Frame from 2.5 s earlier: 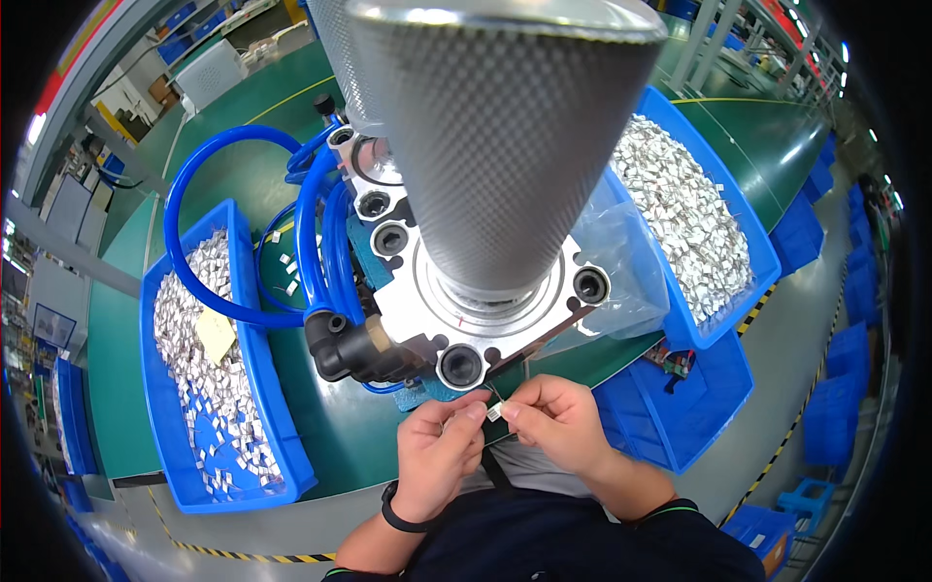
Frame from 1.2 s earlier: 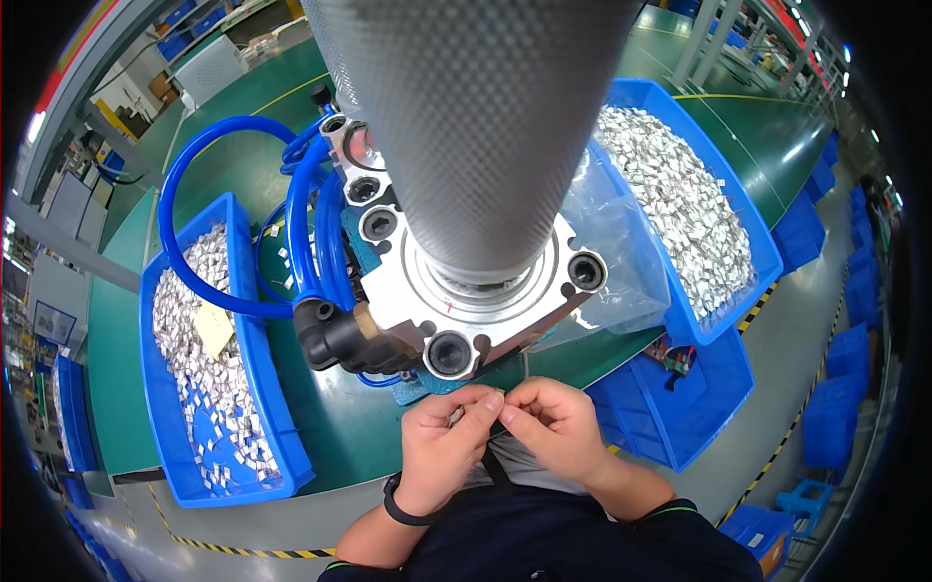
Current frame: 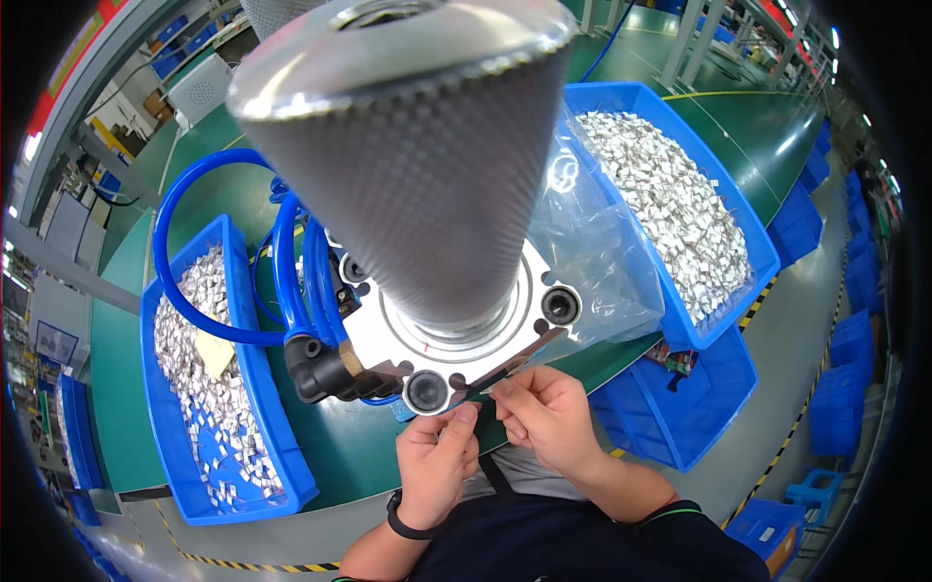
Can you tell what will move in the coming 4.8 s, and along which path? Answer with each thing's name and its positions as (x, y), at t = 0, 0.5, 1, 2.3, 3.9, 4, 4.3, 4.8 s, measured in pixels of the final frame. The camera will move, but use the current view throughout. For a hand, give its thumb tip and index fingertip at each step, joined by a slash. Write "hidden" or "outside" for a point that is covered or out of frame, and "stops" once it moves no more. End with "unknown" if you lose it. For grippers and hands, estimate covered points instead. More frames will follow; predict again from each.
small white component with wire leads: (489, 390) (491, 389) (491, 390) (502, 434) stops
right hand: (505, 383)/(506, 401) (505, 381)/(504, 397) (504, 380)/(506, 395) (508, 434)/(498, 422) stops

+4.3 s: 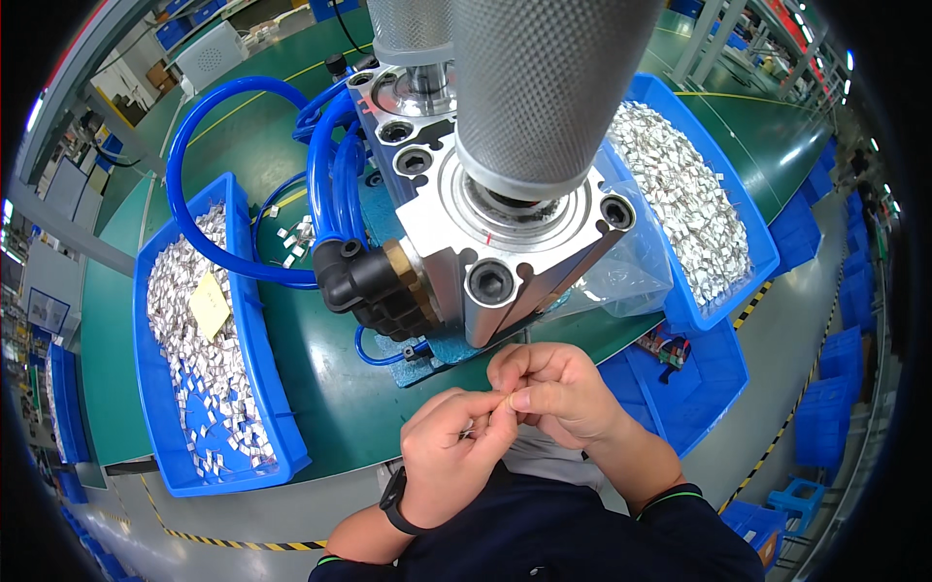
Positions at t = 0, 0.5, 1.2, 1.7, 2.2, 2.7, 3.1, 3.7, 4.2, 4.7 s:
handful of small white components: (467, 429) (467, 429) (467, 429) (462, 425) (458, 422) (459, 423) (460, 423) (463, 410) (472, 421) (481, 431)

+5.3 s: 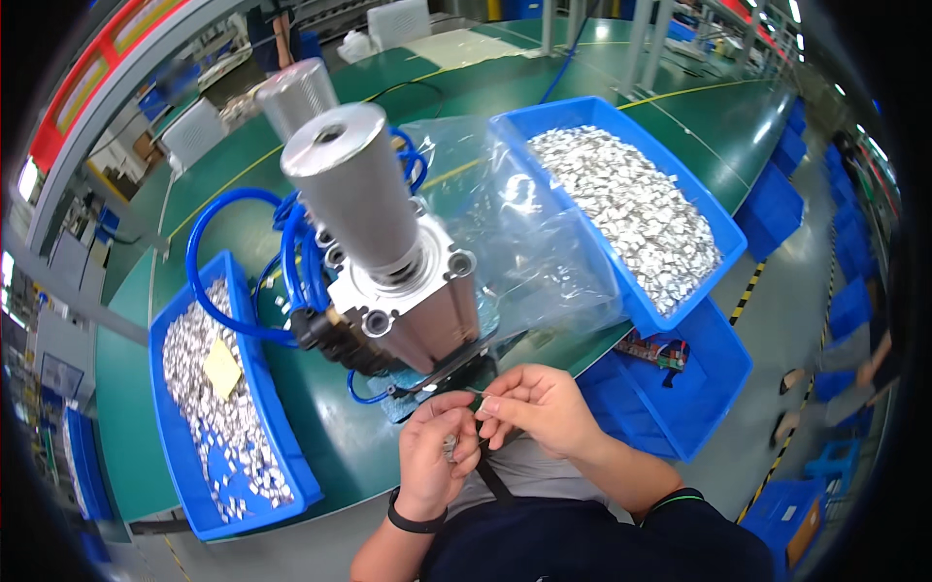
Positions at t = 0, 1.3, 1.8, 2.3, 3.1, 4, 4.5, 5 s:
small white component with wire leads: (482, 409) (462, 396) (461, 397) (503, 419) (585, 392) hidden hidden hidden
handful of small white components: (450, 447) (437, 444) (440, 468) hidden hidden (455, 459) (452, 454) (442, 462)
left hand: (449, 408)/(470, 400) (426, 423)/(449, 406) (440, 437)/(462, 430) (446, 431)/(473, 419) (449, 407)/(469, 404) (448, 431)/(461, 405) (451, 442)/(456, 412) (455, 442)/(459, 406)
right hand: (493, 403)/(485, 401) (469, 384)/(477, 402) (469, 384)/(477, 401) (504, 409)/(507, 416) (593, 368)/(600, 371) (475, 399)/(479, 405) (471, 385)/(480, 393) (471, 389)/(481, 396)

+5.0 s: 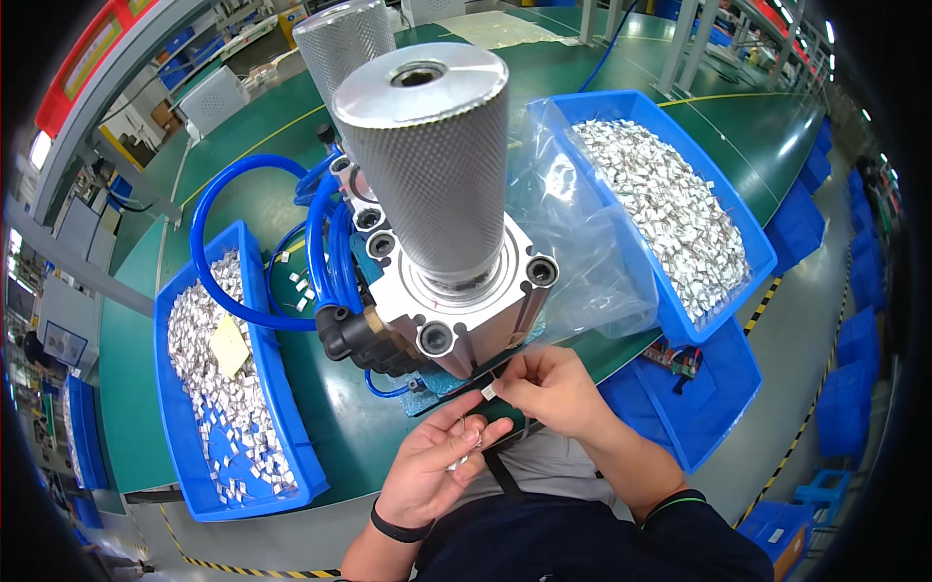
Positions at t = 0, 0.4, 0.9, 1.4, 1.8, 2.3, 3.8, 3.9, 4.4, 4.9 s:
small white component with wire leads: (489, 391) (536, 421) hidden hidden hidden hidden hidden hidden hidden hidden
small white component with wire leads: hidden hidden (500, 409) (499, 411) (506, 387) (509, 411) (520, 407) (585, 409) hidden hidden
handful of small white components: (460, 458) (468, 447) (467, 449) (465, 451) (464, 453) hidden (456, 466) (454, 467) (473, 478) (474, 469)
left hand: (475, 438)/(482, 400) (479, 438)/(493, 400) (491, 416)/(505, 394) (491, 415)/(492, 388) (468, 412)/(474, 399) (479, 403)/(498, 395) (460, 417)/(469, 403) (460, 414)/(467, 401) (473, 404)/(478, 401) (493, 414)/(507, 398)
right hand: (498, 384)/(506, 391) (556, 409)/(562, 411) (506, 426)/(506, 428) (510, 405)/(508, 418) (510, 391)/(513, 400) (509, 415)/(517, 419) (524, 414)/(532, 416) (584, 398)/(591, 399) (505, 426)/(491, 408) (511, 422)/(513, 424)

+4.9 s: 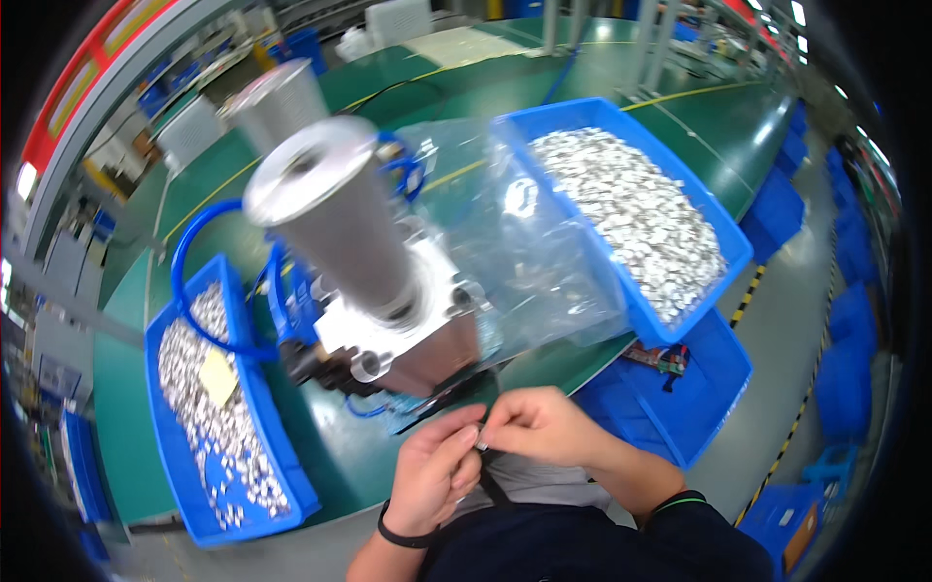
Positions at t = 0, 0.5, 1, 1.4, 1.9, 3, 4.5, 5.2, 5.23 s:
small white component with wire leads: (482, 441) (487, 461) (476, 423) (459, 405) (460, 403) (505, 438) hidden hidden hidden
handful of small white components: (453, 483) (453, 475) (452, 466) (446, 454) (435, 467) hidden hidden hidden hidden
left hand: (466, 430)/(478, 413) (470, 444)/(470, 437) (446, 472)/(431, 430) (451, 467)/(428, 424) (430, 473)/(415, 446) (479, 457)/(485, 449) (465, 445)/(468, 437) (463, 432)/(471, 426) (459, 438)/(466, 430)
right hand: (484, 436)/(487, 438) (489, 457)/(492, 463) (482, 416)/(487, 426) (465, 397)/(473, 408) (467, 394)/(476, 406) (511, 433)/(517, 434) (496, 440)/(504, 431) (495, 440)/(493, 427) (490, 440)/(490, 429)

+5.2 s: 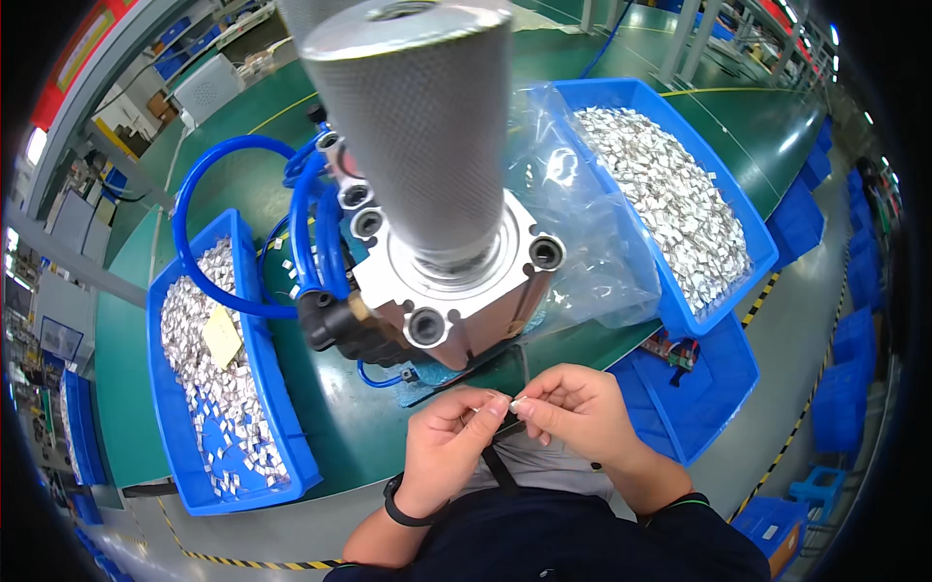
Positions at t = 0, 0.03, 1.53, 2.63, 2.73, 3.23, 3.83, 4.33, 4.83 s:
small white component with wire leads: (515, 406) (512, 406) (507, 423) (491, 378) (491, 377) (499, 396) hidden hidden hidden
small white component with wire leads: hidden hidden hidden hidden hidden hidden (487, 414) (494, 401) (502, 378)
left hand: (490, 408)/(499, 402) (485, 413)/(493, 405) (496, 404)/(500, 402) (449, 402)/(460, 401) (449, 402)/(460, 400) (457, 439)/(462, 411) (492, 426)/(481, 390) (488, 411)/(463, 379) (470, 409)/(463, 397)
right hand: (524, 419)/(522, 404) (520, 419)/(519, 407) (512, 425)/(520, 424) (498, 369)/(508, 386) (498, 369)/(508, 386) (503, 385)/(510, 395) (621, 365)/(628, 371) (508, 412)/(515, 395) (508, 376)/(511, 386)

